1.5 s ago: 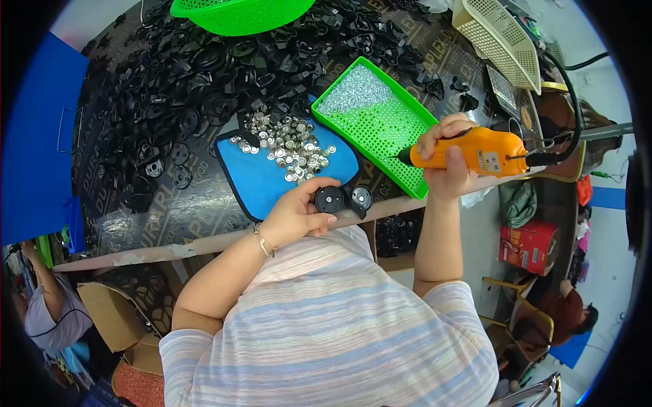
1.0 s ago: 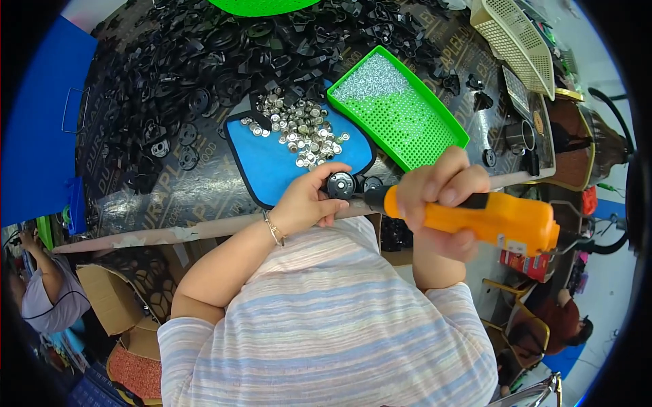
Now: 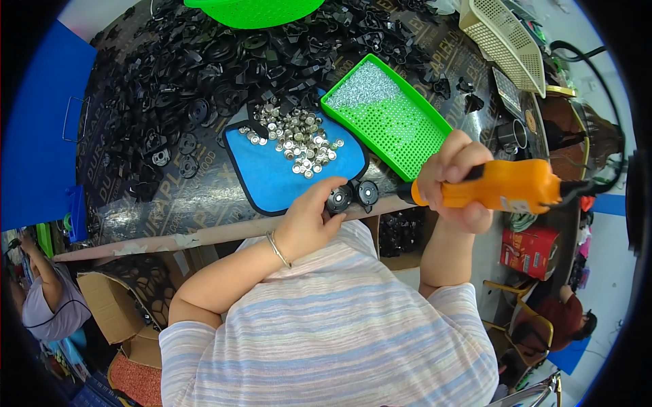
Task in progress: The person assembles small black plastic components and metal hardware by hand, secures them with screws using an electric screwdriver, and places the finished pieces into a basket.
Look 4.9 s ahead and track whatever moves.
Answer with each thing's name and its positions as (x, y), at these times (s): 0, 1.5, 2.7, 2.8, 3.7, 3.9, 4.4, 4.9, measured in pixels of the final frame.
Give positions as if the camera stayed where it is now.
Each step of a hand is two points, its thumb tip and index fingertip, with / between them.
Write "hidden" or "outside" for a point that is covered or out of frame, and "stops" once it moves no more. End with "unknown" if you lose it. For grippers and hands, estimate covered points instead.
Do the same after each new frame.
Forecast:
orange electric screwdriver: (489, 187) (508, 170) (485, 159) (492, 155) (481, 123) stops
black plastic bracket: hidden hidden hidden hidden hidden (154, 119) (246, 199) (248, 201)
left hand: (343, 219)/(343, 182) (421, 267)/(438, 246) (179, 123)/(163, 113) (187, 132)/(172, 120) (182, 122)/(181, 108) (156, 120)/(154, 112) (235, 200)/(238, 189) (253, 217)/(240, 184)
right hand: (477, 215)/(454, 172) (498, 170)/(492, 140) (472, 149)/(488, 123) (490, 149)/(519, 134) (291, 212)/(287, 196) (297, 197)/(294, 183) (279, 152)/(277, 139) (276, 147)/(276, 138)

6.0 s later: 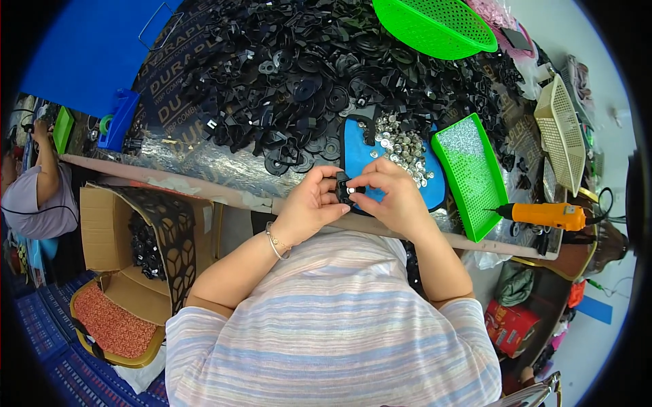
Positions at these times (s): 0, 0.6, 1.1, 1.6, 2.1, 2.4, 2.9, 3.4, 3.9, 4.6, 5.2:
black plastic bracket: (344, 189) (317, 201) (302, 202) (325, 200) (332, 195) (330, 195) (332, 200) (336, 196) (337, 198) hidden hidden
small silver metal nut: (351, 190) (324, 200) (310, 202) (328, 198) (344, 194) (341, 195) hidden hidden hidden hidden hidden
black plastic disc: hidden hidden (365, 168) (363, 180) (342, 197) (338, 197) (334, 199) (339, 191) (341, 192) hidden hidden
black plastic bracket: hidden hidden hidden hidden hidden hidden hidden hidden (290, 165) (338, 191) (349, 190)
small silver metal nut: hidden hidden hidden hidden hidden hidden hidden hidden hidden (376, 154) (362, 190)
left hand: (346, 208)/(342, 173) (320, 218)/(315, 182) (304, 219)/(298, 186) (323, 215)/(319, 182) (336, 214)/(332, 183) (334, 215)/(330, 182) (333, 204)/(331, 187) (284, 158)/(263, 145) (295, 166)/(284, 156) (328, 194)/(331, 175) (343, 197)/(347, 181)
right hand: (356, 199)/(353, 186) (332, 164)/(336, 133) (372, 175)/(374, 164) (368, 197)/(367, 166) (347, 215)/(344, 178) (338, 217)/(347, 182) (334, 221)/(341, 188) (350, 196)/(354, 180) (378, 160)/(380, 150) (379, 160)/(381, 150) (369, 198)/(366, 182)

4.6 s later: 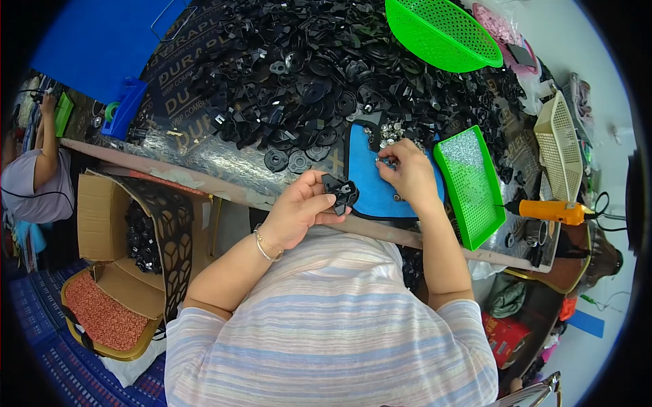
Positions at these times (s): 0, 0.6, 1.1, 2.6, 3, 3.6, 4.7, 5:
black plastic bracket: (341, 193) (352, 193) (349, 197) (343, 192) (352, 194) (348, 201) stops
small silver metal nut: (379, 160) (365, 193) (354, 194) (343, 191) (352, 193) (352, 195) (361, 200) (359, 197)
black plastic disc: hidden hidden hidden (383, 164) (384, 172) (354, 195) (361, 200) (360, 197)
left hand: (331, 195)/(335, 177) (346, 199)/(351, 184) (344, 204)/(351, 187) (330, 199)/(337, 181) (339, 199)/(345, 182) (339, 203)/(345, 185) (343, 207)/(354, 191) (341, 205)/(351, 185)
right hand: (382, 166)/(384, 156) (372, 201)/(370, 186) (365, 202)/(361, 189) (386, 182)/(383, 152) (391, 193)/(391, 157) (362, 216)/(358, 176) (371, 221)/(362, 181) (365, 220)/(362, 181)

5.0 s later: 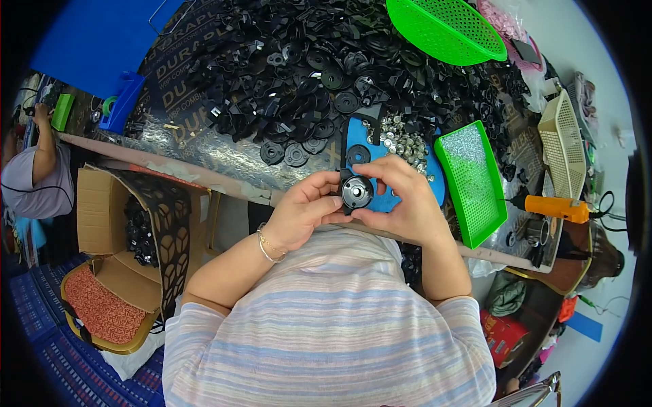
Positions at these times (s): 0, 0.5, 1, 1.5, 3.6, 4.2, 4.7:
black plastic bracket: (347, 196) (340, 199) (309, 178) stops
black plastic disc: (357, 191) (343, 197) (311, 175) stops
black plastic bracket: hidden hidden hidden hidden (314, 204) (325, 198) (338, 199)
small silver metal nut: hidden hidden hidden hidden (317, 203) (327, 197) (339, 199)
black plastic disc: hidden hidden hidden hidden (337, 124) (381, 177) (381, 183)
left hand: (338, 199)/(348, 179) (334, 199)/(336, 183) (311, 179)/(300, 160) (271, 113)/(271, 97) (298, 193)/(309, 191) (308, 185)/(317, 185) (320, 188)/(329, 181)
right hand: (362, 215)/(359, 174) (347, 219)/(345, 179) (353, 209)/(356, 161) (397, 162)/(395, 156) (327, 141)/(343, 115) (397, 191)/(381, 161) (380, 201)/(391, 171)

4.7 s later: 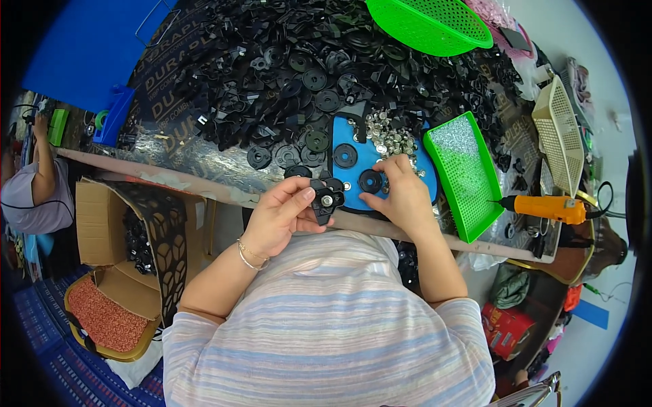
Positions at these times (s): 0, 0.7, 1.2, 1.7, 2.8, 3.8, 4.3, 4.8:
black plastic bracket: (325, 200) (332, 199) (329, 198) (257, 185) (275, 176) stops
black plastic disc: (371, 181) (349, 200) (334, 194) (260, 183) (277, 173) stops
black plastic bracket: hidden hidden hidden hidden hidden (308, 150) (332, 191) (337, 197)
left hand: (307, 190)/(317, 183) (318, 187)/(327, 184) (319, 192)/(324, 185) (262, 186)/(255, 177) (258, 97)/(255, 94) (308, 174)/(298, 140) (329, 215)/(333, 170) (338, 225)/(337, 172)
right hand: (371, 199)/(380, 169) (356, 222)/(354, 180) (343, 216)/(336, 182) (349, 212)/(348, 169) (386, 172)/(388, 161) (376, 176)/(377, 164) stops

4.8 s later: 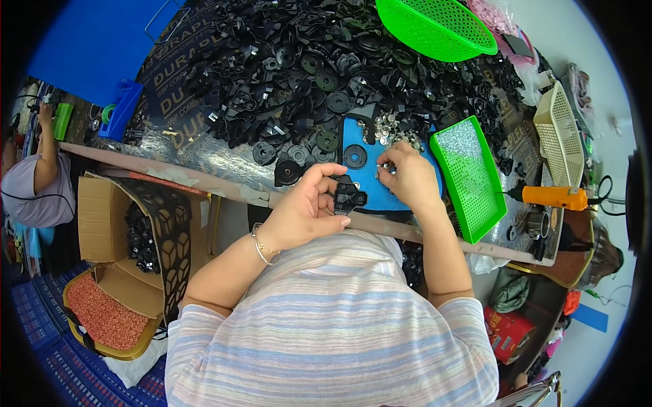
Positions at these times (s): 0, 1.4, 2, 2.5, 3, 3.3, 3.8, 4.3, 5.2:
black plastic bracket: (347, 195) (325, 200) (315, 181) (333, 186) (342, 187) (342, 190) (345, 200) (369, 201) (368, 199)
small silver metal nut: (385, 166) (329, 202) (321, 181) (348, 187) (350, 187) (352, 188) hidden hidden hidden
black plastic disc: hidden (327, 139) (333, 176) (347, 186) (356, 187) (351, 188) (350, 199) (372, 198) (370, 195)
left hand: (348, 223)/(347, 172) (332, 223)/(328, 178) (313, 194)/(316, 171) (327, 194)/(336, 172) (336, 196)/(343, 174) (338, 199)/(347, 177) (346, 210)/(348, 190) (321, 182)/(316, 158) (291, 114)/(286, 102)
right hand: (384, 172)/(385, 164) (341, 154)/(341, 125) (354, 190)/(328, 155) (358, 208)/(354, 164) (363, 208)/(358, 169) (362, 208)/(352, 170) (361, 214)/(353, 182) (379, 199)/(381, 187) (395, 159)/(392, 149)

